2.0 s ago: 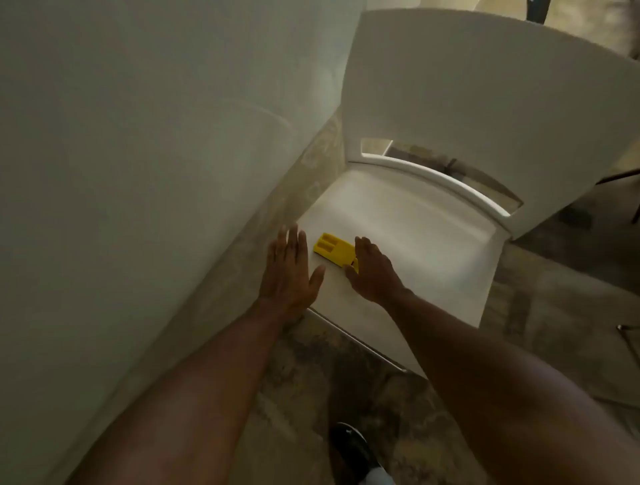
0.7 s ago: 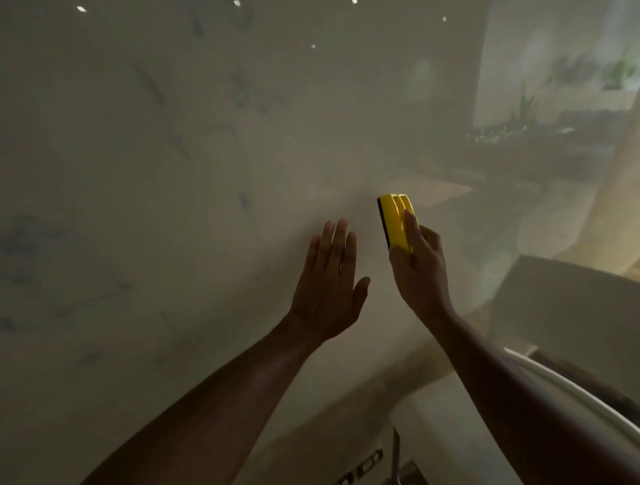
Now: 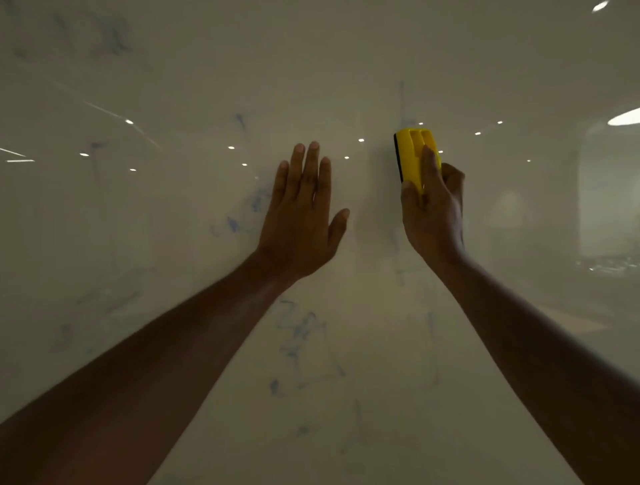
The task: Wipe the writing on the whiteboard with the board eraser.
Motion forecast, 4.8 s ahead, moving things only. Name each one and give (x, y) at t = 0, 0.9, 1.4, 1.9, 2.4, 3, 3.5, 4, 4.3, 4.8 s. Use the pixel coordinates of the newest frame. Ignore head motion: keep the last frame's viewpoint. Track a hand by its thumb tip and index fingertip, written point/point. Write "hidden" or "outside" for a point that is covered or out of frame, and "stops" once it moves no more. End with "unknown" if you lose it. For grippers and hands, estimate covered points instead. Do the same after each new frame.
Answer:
yellow board eraser: (418, 163) (221, 47) (97, 42) outside outside (179, 58) (199, 137) (248, 225) (329, 94) (424, 77)
left hand: (342, 206)/(319, 160) (48, 128)/(9, 83) outside outside outside (13, 171)/outside (55, 170)/(40, 128) (136, 154)/(125, 115) (179, 146)/(166, 111) (246, 132)/(229, 98)
right hand: (409, 187)/(433, 148) (219, 80)/(223, 28) (128, 84)/(86, 28) (67, 31)/outside outside (196, 98)/(173, 44) (219, 163)/(182, 125) (268, 237)/(242, 221) (324, 127)/(329, 81) (415, 104)/(433, 61)

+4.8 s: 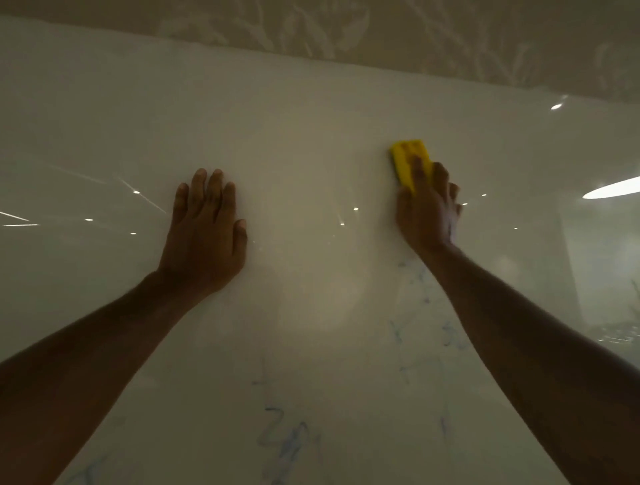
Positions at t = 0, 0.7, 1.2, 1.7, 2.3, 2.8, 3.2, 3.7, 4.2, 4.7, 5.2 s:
yellow board eraser: (413, 169) (459, 222) (481, 257) (459, 331) (380, 305) (231, 472) (260, 303) (85, 317) (41, 382) outside outside
left hand: (238, 219)/(224, 186) (294, 226)/(278, 195) (295, 242)/(281, 207) (295, 258)/(278, 220) (252, 265)/(240, 227) (159, 278)/(146, 238) (58, 300)/(51, 255) outside outside outside (34, 429)/(36, 377)
right hand: (406, 192)/(420, 156) (449, 246)/(463, 211) (475, 284)/(482, 250) (466, 360)/(459, 328) (383, 337)/(379, 301) outside/(224, 477) (258, 344)/(256, 295) (107, 356)/(78, 312) (67, 419)/(23, 384) outside outside

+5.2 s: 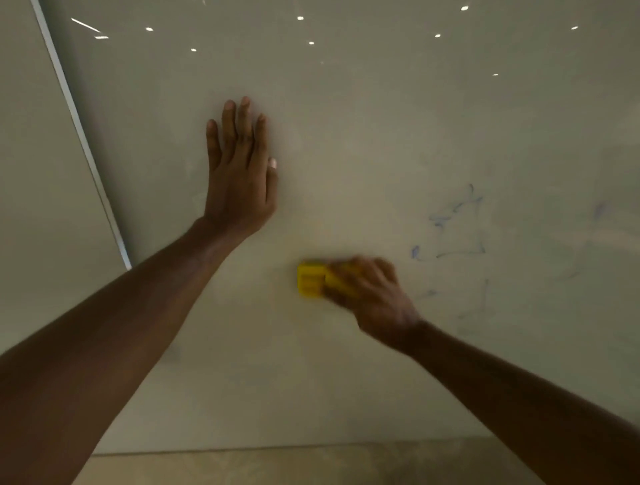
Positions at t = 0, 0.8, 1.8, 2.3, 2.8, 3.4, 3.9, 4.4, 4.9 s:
yellow board eraser: (328, 280) (419, 323) (612, 152) (598, 225) (523, 304) (476, 267) (581, 258) (482, 332) (370, 314)
left hand: (267, 158)/(257, 117) (339, 158)/(332, 117) (416, 137)/(409, 96) (432, 153)/(429, 114) (431, 162)/(425, 123) (413, 168)/(409, 128) (406, 180)/(403, 140) (401, 195)/(398, 154) (386, 194)/(384, 151)
right hand: (351, 290)/(323, 282) (450, 328)/(415, 325) (604, 186)/(618, 150) (607, 245)/(604, 221) (539, 319)/(523, 303) (476, 296)/(480, 269) (554, 279)/(588, 257) (479, 356)/(486, 329) (383, 339)/(371, 312)

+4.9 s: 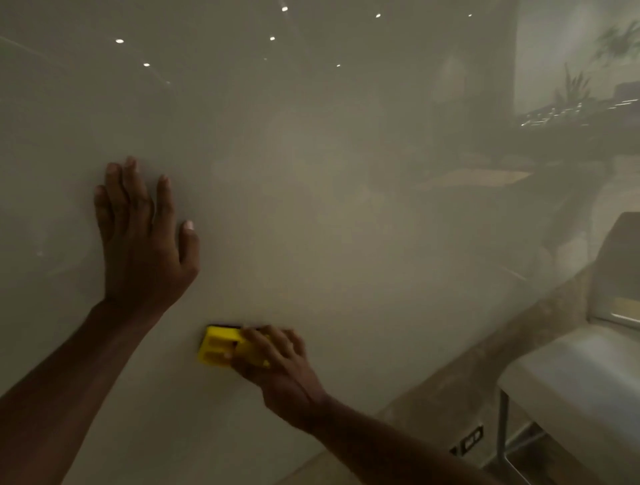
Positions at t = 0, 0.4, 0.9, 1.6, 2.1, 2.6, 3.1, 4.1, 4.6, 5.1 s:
yellow board eraser: (233, 347) (348, 160) (274, 89) outside outside outside outside (244, 187) (437, 91) (306, 127)
left hand: (182, 219)/(157, 175) (108, 194)/(71, 150) (94, 134)/(48, 88) (70, 108)/(9, 58) outside outside outside (35, 101)/outside (153, 100)/(111, 51) (119, 116)/(77, 62)
right hand: (259, 366)/(228, 347) (338, 195)/(354, 153) (295, 139)/(272, 85) (307, 20)/outside outside outside outside (268, 212)/(241, 189) (417, 119)/(438, 88) (301, 165)/(301, 128)

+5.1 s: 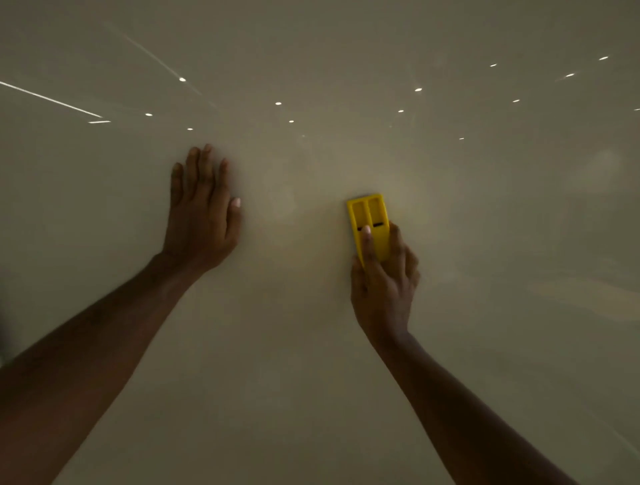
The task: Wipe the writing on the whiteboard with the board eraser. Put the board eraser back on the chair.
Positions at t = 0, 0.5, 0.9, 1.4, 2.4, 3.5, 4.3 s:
yellow board eraser: (370, 228) (255, 358) (320, 173) (190, 207) (395, 278) outside outside
left hand: (232, 195)/(220, 157) (174, 200)/(159, 161) (128, 191)/(108, 153) (125, 182)/(97, 142) (281, 231)/(265, 196) outside outside
right hand: (357, 258)/(365, 228) (288, 375)/(246, 366) (316, 212)/(317, 174) (224, 233)/(186, 207) (398, 308)/(394, 278) outside outside

